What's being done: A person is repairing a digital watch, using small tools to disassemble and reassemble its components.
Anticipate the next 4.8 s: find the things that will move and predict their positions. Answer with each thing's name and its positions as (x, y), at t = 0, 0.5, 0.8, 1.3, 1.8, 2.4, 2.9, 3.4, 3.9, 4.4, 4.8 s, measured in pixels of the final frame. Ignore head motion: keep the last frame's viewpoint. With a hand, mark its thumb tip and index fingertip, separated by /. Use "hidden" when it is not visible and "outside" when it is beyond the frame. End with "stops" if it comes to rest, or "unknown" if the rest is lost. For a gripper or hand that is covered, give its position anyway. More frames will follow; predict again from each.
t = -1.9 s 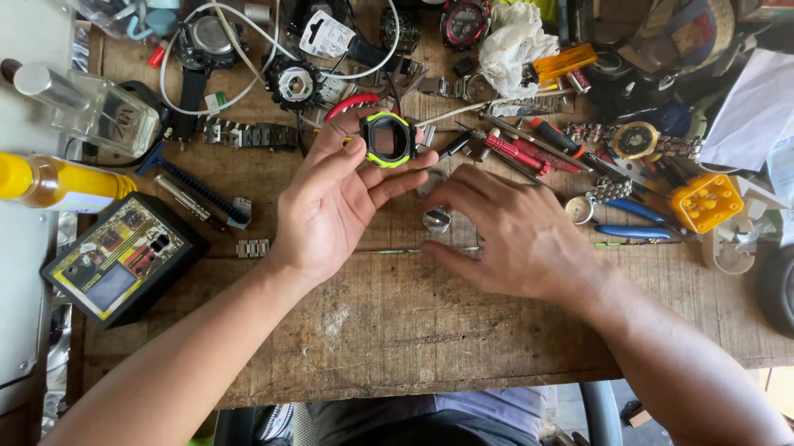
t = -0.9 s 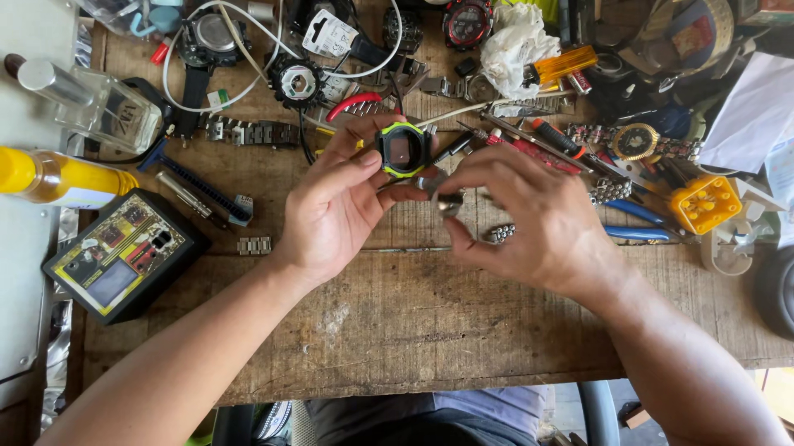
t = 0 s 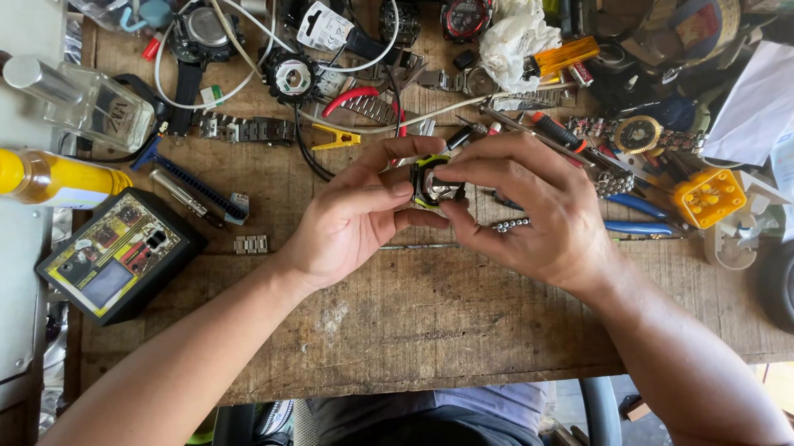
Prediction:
black and lime green watch case: (433, 181) (433, 182) (437, 181) (440, 180) (449, 181) (453, 185) (452, 181) (450, 180) (455, 181) (447, 169) (425, 170)
round digital watch module: (442, 186) (438, 186) (441, 185) (445, 183) (455, 183) (461, 186) (460, 182) (457, 181) (461, 183) (449, 168) (429, 171)
left hand: (406, 186)/(436, 145) (406, 186)/(436, 146) (407, 189)/(437, 145) (415, 194)/(441, 148) (423, 202)/(448, 156) (427, 209)/(436, 182) (431, 202)/(435, 190) (425, 197)/(429, 186) (432, 201)/(436, 188) (414, 184)/(420, 173) (413, 178)/(402, 174)
right hand: (444, 195)/(441, 173) (444, 195)/(438, 176) (447, 195)/(442, 173) (447, 202)/(453, 169) (454, 198)/(462, 176) (459, 206)/(471, 170) (460, 198)/(459, 169) (457, 195)/(457, 166) (462, 196)/(465, 169) (448, 178)/(450, 157) (437, 185)/(439, 152)

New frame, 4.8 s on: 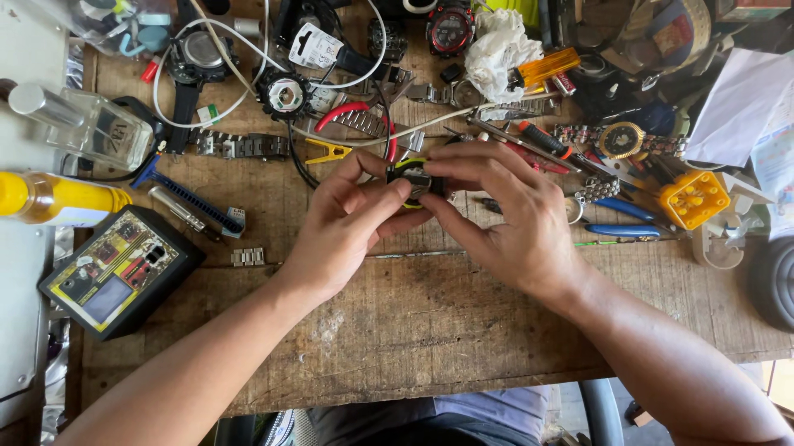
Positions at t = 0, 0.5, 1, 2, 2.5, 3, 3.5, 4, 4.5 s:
black and lime green watch case: (414, 182) (411, 180) (410, 182) (391, 177) (361, 154) (353, 148) (372, 155) (387, 165) (400, 181)
round digital watch module: (417, 183) (413, 181) (411, 182) (392, 177) (363, 153) (353, 148) (373, 155) (387, 165) (400, 181)
round steel watch back cover: hidden hidden hidden hidden (421, 190) (421, 190) (433, 172) (445, 153) (445, 160)
left hand: (403, 190)/(393, 186) (406, 195)/(393, 186) (415, 198)/(402, 184) (401, 187)/(389, 170) (372, 164)/(365, 152) (362, 158)/(358, 148) (379, 170)/(381, 132) (398, 183)/(398, 142) (411, 197)/(415, 154)
right hand: (426, 195)/(427, 165) (422, 207)/(424, 175) (422, 203)/(428, 180) (421, 207)/(409, 179) (451, 169)/(448, 160) (429, 202)/(433, 176) (425, 182)/(433, 180) (460, 161)/(462, 134) (461, 164)/(461, 144)

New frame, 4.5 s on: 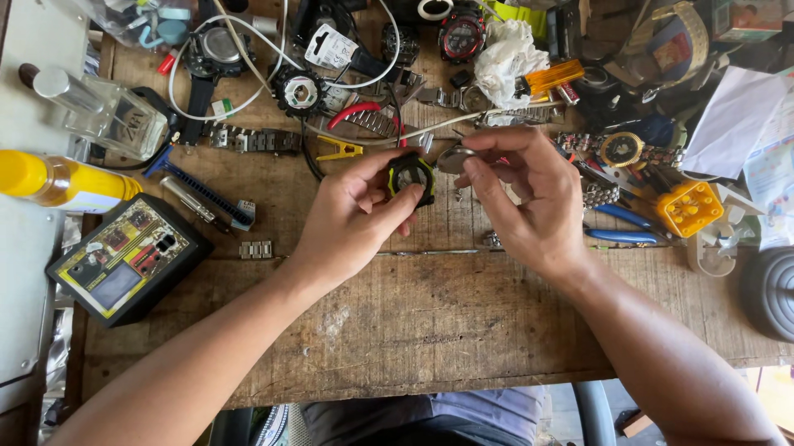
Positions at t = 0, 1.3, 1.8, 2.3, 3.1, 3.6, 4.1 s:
black and lime green watch case: (409, 180) (423, 178) (423, 178) (428, 180) stops
round steel watch back cover: (455, 160) (456, 160) (432, 177) (430, 178) (432, 183) stops
right hand: (471, 165)/(472, 145) (468, 167)/(478, 149) (448, 187)/(445, 157) (441, 186)/(454, 174) (440, 197)/(446, 164) (442, 203)/(448, 170) (449, 193)/(450, 167)

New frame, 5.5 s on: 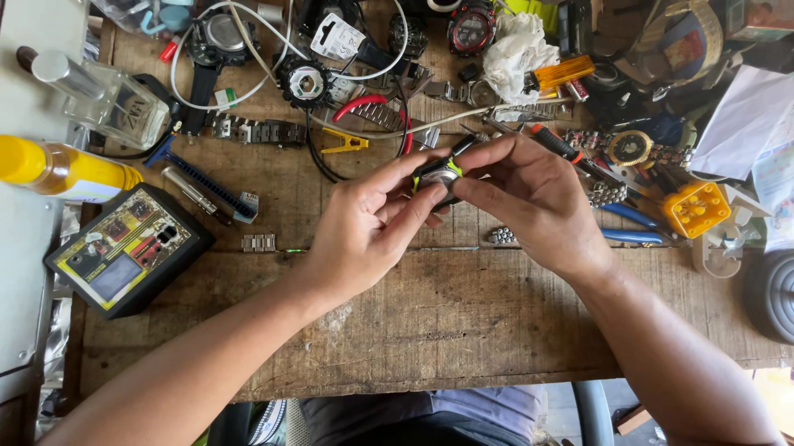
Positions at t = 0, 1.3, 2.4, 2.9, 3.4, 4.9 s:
black and lime green watch case: (438, 178) (435, 180) (414, 180) (431, 199) (429, 202) (434, 209)
round steel watch back cover: (438, 181) (435, 181) (416, 180) (432, 200) (431, 203) (438, 210)
left hand: (441, 198)/(453, 152) (440, 197)/(448, 161) (426, 187)/(431, 162) (443, 210)/(452, 192) (444, 206)/(450, 188) (449, 216)/(455, 203)
right hand: (461, 188)/(463, 167) (458, 189)/(460, 168) (463, 186)/(470, 178) (462, 178)/(455, 172) (461, 185)/(450, 182) (459, 189)/(455, 180)

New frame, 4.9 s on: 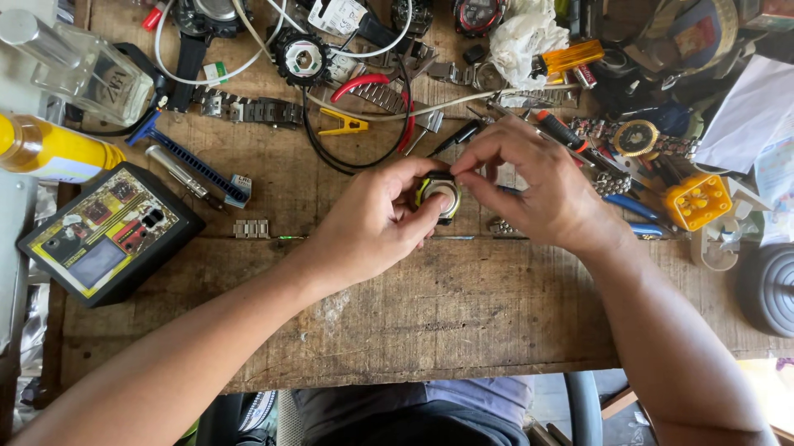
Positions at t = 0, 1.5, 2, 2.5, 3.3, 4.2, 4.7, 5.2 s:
black and lime green watch case: (437, 197) (440, 195) (439, 193) (437, 193) (438, 197) (430, 179) (422, 169) (422, 169)
round steel watch back cover: (440, 198) (444, 198) (441, 195) (441, 194) (440, 198) (433, 181) (424, 170) (424, 170)
left hand: (452, 204)/(458, 191) (454, 205)/(461, 182) (454, 201)/(459, 184) (453, 203)/(460, 179) (453, 208)/(458, 184) (440, 196)/(451, 167) (432, 185)/(436, 151) (430, 186)/(434, 156)
right hand: (462, 176)/(459, 166) (462, 181)/(457, 174) (468, 177)/(467, 169) (467, 175)/(460, 169) (460, 182)/(456, 177) (476, 166)/(473, 147) (531, 187)/(524, 184) (525, 182)/(519, 178)

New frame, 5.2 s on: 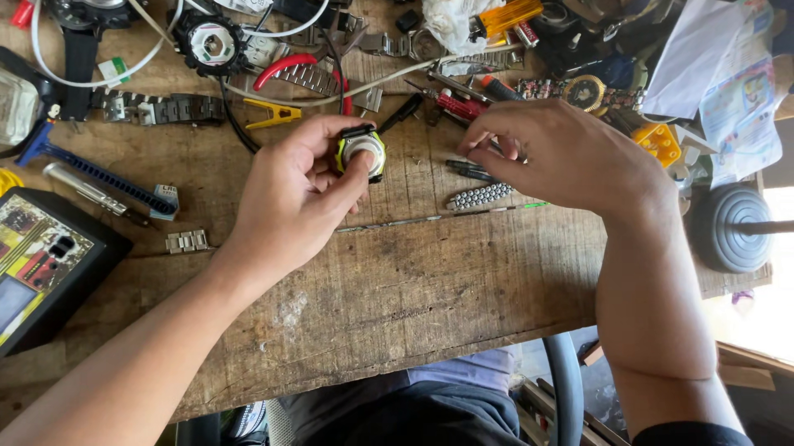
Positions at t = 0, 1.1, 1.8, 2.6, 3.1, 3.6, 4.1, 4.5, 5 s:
black and lime green watch case: (360, 152) (366, 167) (364, 164) (348, 161) (353, 165) (342, 148) (344, 152) (349, 158) (363, 177)
round steel watch back cover: (362, 154) (368, 168) (366, 165) (353, 163) (350, 156) (347, 149) (348, 154) (352, 161) (368, 181)
small black precision screwdriver: (475, 171) (412, 134) (417, 139) (414, 154) (392, 152) hidden hidden hidden hidden
left hand: (371, 170)/(371, 137) (380, 175)/(384, 156) (378, 175)/(380, 145) (368, 171)/(363, 134) (369, 176)/(368, 140) (360, 159)/(355, 114) (361, 165)/(358, 131) (368, 176)/(360, 132) (387, 201)/(381, 158)
right hand: (472, 153)/(467, 149) (419, 138)/(420, 119) (414, 140)/(428, 124) (400, 161)/(416, 135) (405, 158)/(433, 167) (451, 140)/(444, 125) (403, 164)/(418, 153) (414, 164)/(420, 147) (399, 162)/(394, 149)

